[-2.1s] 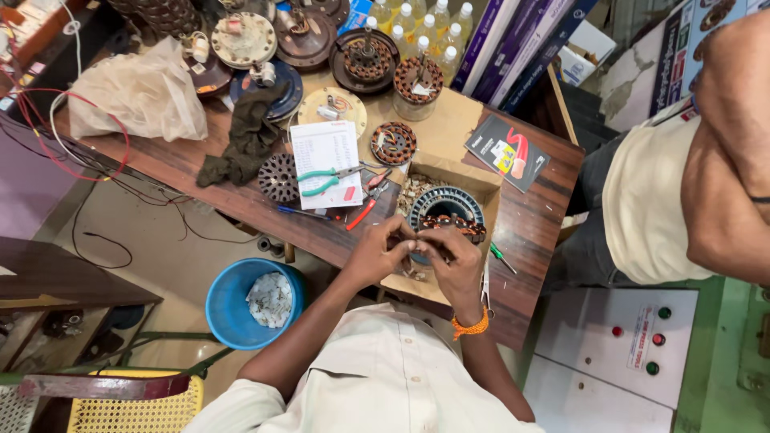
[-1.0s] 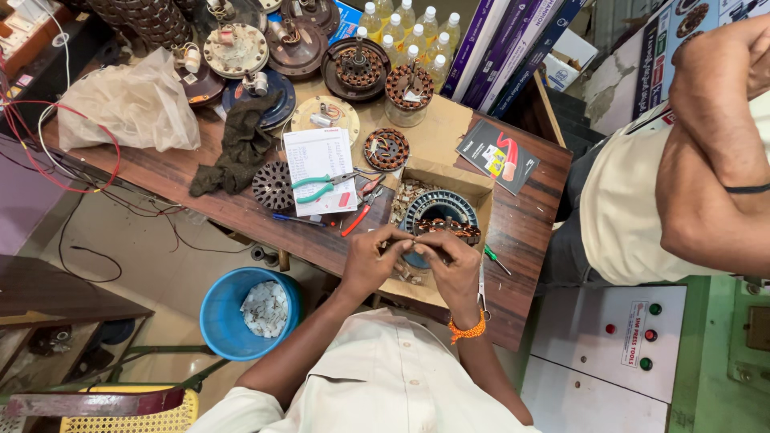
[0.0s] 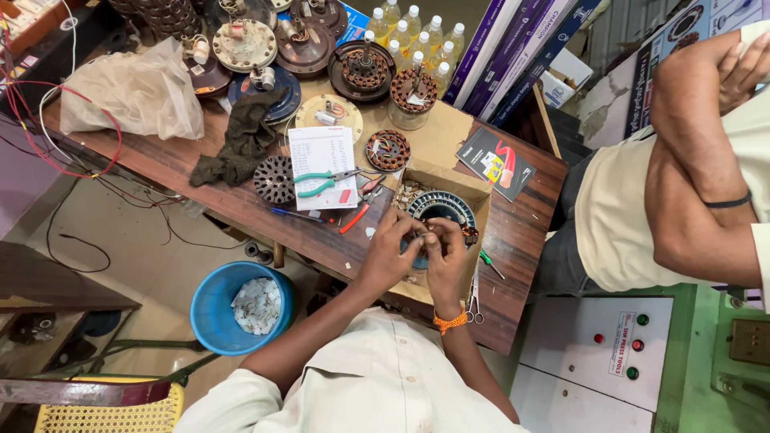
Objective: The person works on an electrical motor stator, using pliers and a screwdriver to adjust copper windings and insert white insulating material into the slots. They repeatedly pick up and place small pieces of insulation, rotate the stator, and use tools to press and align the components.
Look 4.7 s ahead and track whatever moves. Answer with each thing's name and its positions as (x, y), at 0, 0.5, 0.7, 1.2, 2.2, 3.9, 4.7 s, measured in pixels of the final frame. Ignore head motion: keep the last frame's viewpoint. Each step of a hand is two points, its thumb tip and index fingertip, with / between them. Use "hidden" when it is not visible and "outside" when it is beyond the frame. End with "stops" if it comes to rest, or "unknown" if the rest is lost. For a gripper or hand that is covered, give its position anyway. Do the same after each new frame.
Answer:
copper-wound motor stator with shaft: (457, 233) (457, 233) (457, 233) (457, 233) (457, 233) (451, 222) (451, 217)
small white insulation piece: hidden hidden hidden hidden (389, 267) (465, 219) (460, 218)
left hand: (419, 239)/(420, 231) (402, 242)/(403, 236) (397, 246)/(398, 247) (397, 246)/(398, 248) (383, 276)/(385, 259) (454, 232)/(453, 204) (457, 229)/(467, 204)
right hand: (428, 235)/(430, 225) (411, 242)/(412, 234) (405, 251)/(409, 246) (407, 253)/(408, 246) (394, 264)/(397, 266) (473, 219)/(473, 216) (470, 222)/(470, 218)

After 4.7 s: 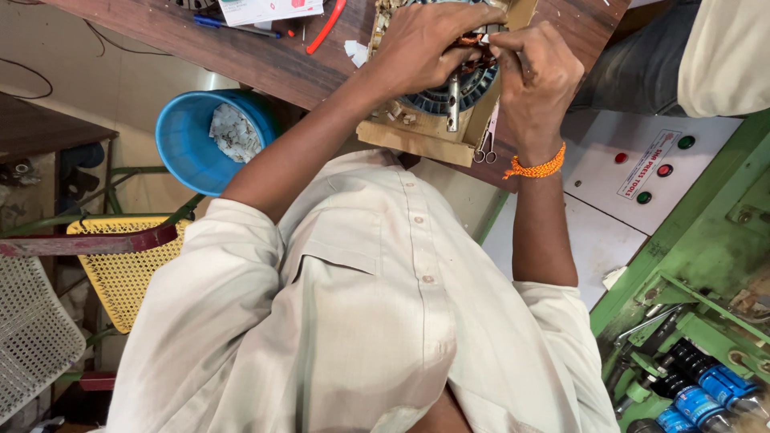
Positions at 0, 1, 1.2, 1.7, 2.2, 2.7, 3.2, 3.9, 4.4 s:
copper-wound motor stator with shaft: (469, 51) (481, 37) (481, 37) (483, 40) (482, 37) (484, 36) (457, 63) (452, 77) (456, 74)
small white insulation piece: (485, 38) (492, 41) (491, 39) (484, 41) (480, 24) (485, 41) (463, 68) (463, 85) (462, 84)
left hand: (477, 54)/(501, 8) (484, 50)/(496, 18) (485, 50)/(497, 18) (477, 54)/(485, 24) (470, 35)/(485, 4) (457, 44)/(474, 16) (457, 66)/(470, 43) (462, 91)/(456, 49) (462, 87)/(454, 52)
right hand: (500, 46)/(502, 40) (504, 49)/(505, 41) (499, 45)/(501, 41) (496, 54)/(486, 46) (492, 39)/(481, 32) (489, 54)/(483, 47) (468, 64)/(484, 57) (454, 88)/(476, 51) (458, 89)/(472, 55)

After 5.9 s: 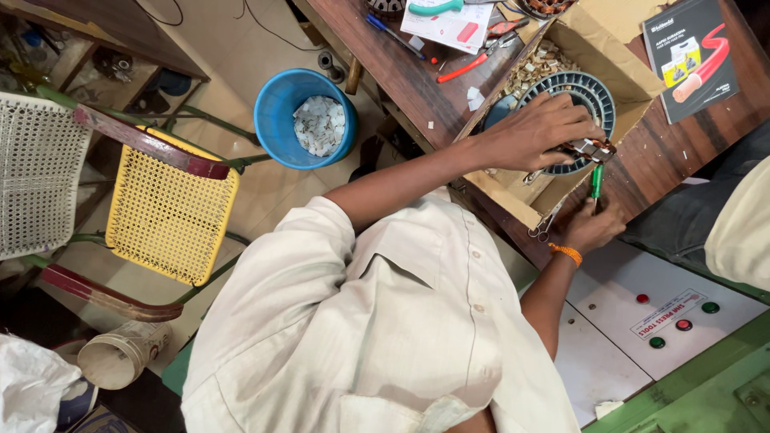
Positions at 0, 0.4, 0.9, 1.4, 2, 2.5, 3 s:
green-handled screwdriver: (596, 186) (623, 188) (666, 199) (644, 187) (657, 175) stops
left hand: (567, 166)/(601, 134) (570, 165)/(604, 136) (569, 167)/(595, 142) (575, 165)/(605, 145) (581, 170)/(611, 148) stops
right hand: (595, 191)/(621, 189) (613, 170)/(633, 159) (666, 192)/(682, 184) (609, 170)/(630, 167) (621, 154)/(636, 156) stops

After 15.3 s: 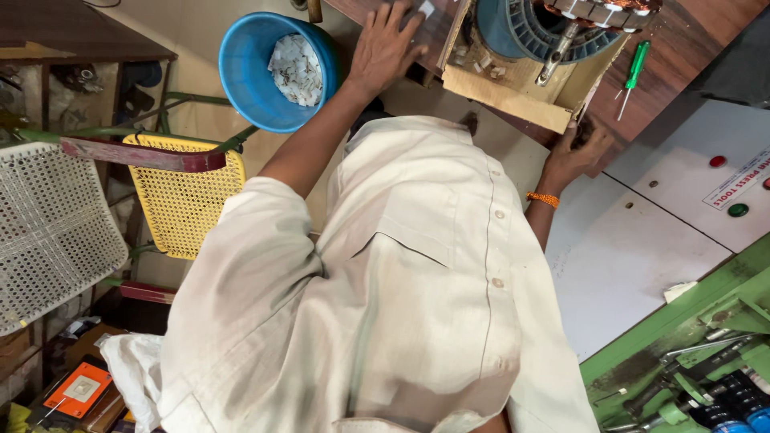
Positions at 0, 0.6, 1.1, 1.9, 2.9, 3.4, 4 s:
steel scissors: (580, 118) (572, 128) (596, 185) (543, 106) (553, 78) (542, 78) (630, 88)
small white insulation piece: (426, 8) (413, 37) (491, 3) (556, 46) (555, 34) (556, 21) outside
left hand: (434, 48)/(431, 5) (409, 30)/(413, 22) outside (559, 35)/(556, 38) (555, 21)/(561, 18) (557, 8)/(560, 2) outside
right hand: (578, 105)/(599, 95) (565, 141)/(595, 122) (567, 183)/(580, 167) (506, 174)/(504, 134) (506, 167)/(502, 118) (494, 160)/(495, 117) (582, 111)/(582, 113)

